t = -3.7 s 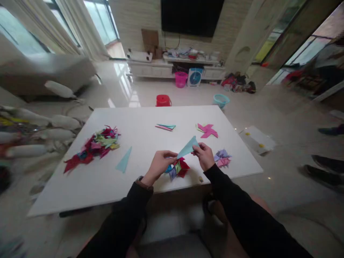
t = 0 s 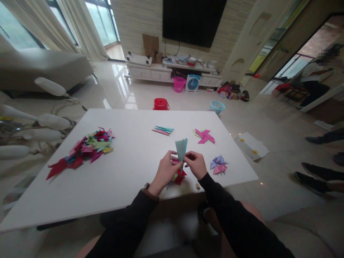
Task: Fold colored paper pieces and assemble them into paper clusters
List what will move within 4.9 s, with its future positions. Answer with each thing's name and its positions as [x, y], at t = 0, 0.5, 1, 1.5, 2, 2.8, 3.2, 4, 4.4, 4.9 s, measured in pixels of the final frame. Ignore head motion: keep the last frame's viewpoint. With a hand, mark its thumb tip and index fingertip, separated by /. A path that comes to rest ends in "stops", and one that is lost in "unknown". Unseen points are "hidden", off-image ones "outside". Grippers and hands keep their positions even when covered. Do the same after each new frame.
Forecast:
light blue paper airplane: [181, 149] [175, 152] [183, 150] [182, 148] [180, 151] [182, 150] [179, 150] [186, 154] [179, 155] [175, 130]
left hand: [184, 164]/[179, 156] [181, 162]/[183, 158] [179, 162]/[176, 154] [181, 162]/[181, 157] [182, 161]/[182, 157] [181, 161]/[179, 156] [178, 162]/[177, 155] [174, 162]/[172, 159] [160, 160]/[163, 156] [146, 161]/[154, 154]
right hand: [182, 157]/[183, 159] [179, 157]/[181, 157] [184, 155]/[186, 157] [181, 156]/[182, 156] [181, 157]/[184, 155] [181, 156]/[185, 156] [182, 157]/[185, 157] [188, 152]/[191, 152] [185, 154]/[189, 156] [176, 127]/[179, 127]

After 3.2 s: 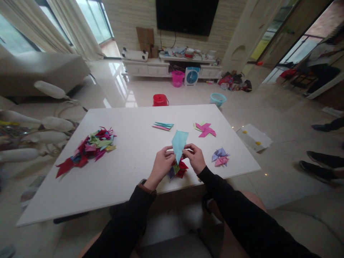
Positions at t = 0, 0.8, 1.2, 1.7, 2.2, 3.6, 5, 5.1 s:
light blue paper airplane: [179, 144] [186, 147] [179, 149] [175, 124] [170, 125] stops
magenta folded paper piece: hidden hidden hidden hidden hidden [90, 152] [169, 156] [169, 156]
left hand: [178, 155]/[177, 149] [174, 156]/[172, 153] [160, 154]/[163, 151] [146, 155]/[154, 149] [149, 156]/[154, 149] [128, 149]/[131, 146] [166, 170]/[165, 164] [166, 170]/[164, 165]
right hand: [181, 150]/[184, 150] [188, 145]/[191, 145] [185, 147]/[189, 149] [175, 121]/[178, 122] [171, 121]/[174, 120] [119, 147]/[118, 147] [175, 155]/[173, 157] [175, 155]/[173, 157]

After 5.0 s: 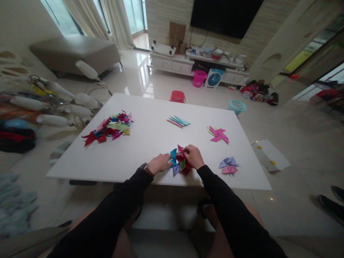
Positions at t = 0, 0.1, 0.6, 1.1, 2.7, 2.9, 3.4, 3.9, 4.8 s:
light green origami crane: [121, 127] [121, 127] [121, 127] [121, 127] hidden [142, 122] [193, 148] [197, 148] [199, 156]
right hand: [185, 152]/[182, 153] [184, 151]/[182, 153] [181, 151]/[180, 153] [182, 153]/[180, 154] [191, 153]/[189, 154] [192, 153]/[190, 153] [203, 145]/[200, 146] [200, 150]/[200, 148] [203, 150]/[201, 153]

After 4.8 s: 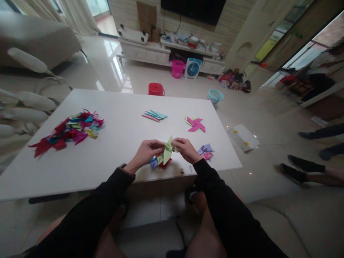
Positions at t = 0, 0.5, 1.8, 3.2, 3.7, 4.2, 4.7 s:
light green origami crane: [168, 149] [187, 132] [217, 156] stops
light blue origami crane: hidden hidden hidden [87, 131] [97, 129] [107, 127] [165, 147]
left hand: [166, 150]/[166, 148] [164, 147]/[162, 142] [162, 145]/[160, 140] [95, 138]/[90, 135] [99, 135]/[98, 135] [104, 129]/[103, 129] [154, 147]/[152, 148]
right hand: [172, 142]/[172, 145] [192, 130]/[194, 132] [218, 147]/[218, 148] [176, 151]/[174, 152] [176, 152]/[174, 153] [174, 153]/[172, 153] [176, 138]/[170, 144]

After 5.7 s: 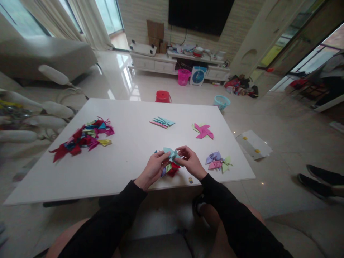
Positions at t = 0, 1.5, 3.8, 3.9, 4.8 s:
light blue origami crane: [172, 154] [221, 155] stops
yellow folded paper piece: [105, 143] [105, 143] hidden hidden [171, 152]
left hand: [172, 153]/[172, 153] [169, 152]/[169, 151] [118, 138]/[123, 137] [117, 138]/[122, 137] [170, 150]/[170, 145]
right hand: [174, 160]/[176, 151] [226, 154]/[225, 153] unknown

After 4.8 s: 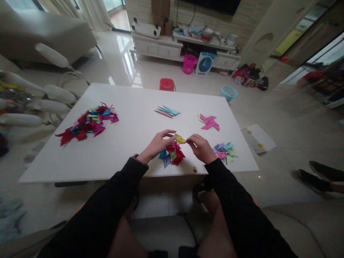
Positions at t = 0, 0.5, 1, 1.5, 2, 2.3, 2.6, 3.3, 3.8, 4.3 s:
yellow folded paper piece: [180, 140] [186, 147] [184, 147] [182, 146] [182, 148] [183, 147] [183, 147] [184, 147] [183, 147] [181, 148]
left hand: [177, 138]/[177, 133] [182, 143]/[181, 141] [182, 145]/[180, 142] [182, 146]/[180, 142] [180, 147]/[180, 142] [180, 146]/[179, 142] [180, 147]/[180, 142] [179, 148]/[181, 143] [176, 147]/[178, 147] [177, 148]/[179, 148]
right hand: [189, 142]/[186, 145] [185, 147]/[185, 144] [182, 146]/[182, 145] [182, 144]/[182, 146] [179, 145]/[181, 147] [183, 143]/[182, 145] [182, 147]/[182, 146] [181, 145]/[181, 147] [181, 147]/[179, 147] [181, 148]/[180, 149]

